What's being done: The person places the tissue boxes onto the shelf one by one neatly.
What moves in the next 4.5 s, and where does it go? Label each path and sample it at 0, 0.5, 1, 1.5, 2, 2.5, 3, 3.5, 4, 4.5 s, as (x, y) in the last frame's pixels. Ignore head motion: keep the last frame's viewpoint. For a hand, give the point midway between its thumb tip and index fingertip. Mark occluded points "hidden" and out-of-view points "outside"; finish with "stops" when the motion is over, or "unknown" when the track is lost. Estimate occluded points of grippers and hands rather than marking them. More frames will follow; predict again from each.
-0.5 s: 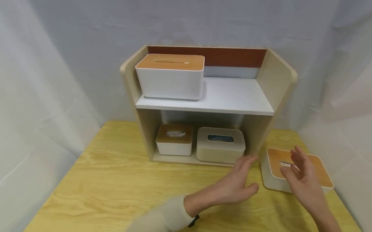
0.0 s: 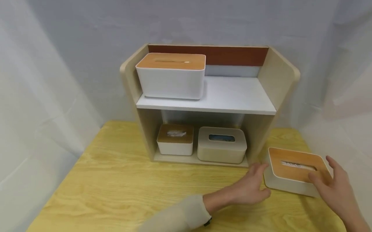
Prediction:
white tissue box with wooden lid: (297, 171) (297, 171) (298, 172) (298, 175) (301, 176) (301, 177) (295, 175) (275, 164) (264, 152) hidden
left hand: (261, 174) (263, 176) (265, 178) (266, 182) (266, 185) (261, 185) (250, 182) (231, 169) (218, 158) unknown
right hand: (310, 160) (313, 171) (309, 174) (312, 178) (316, 180) (316, 178) (312, 179) (297, 172) (288, 161) unknown

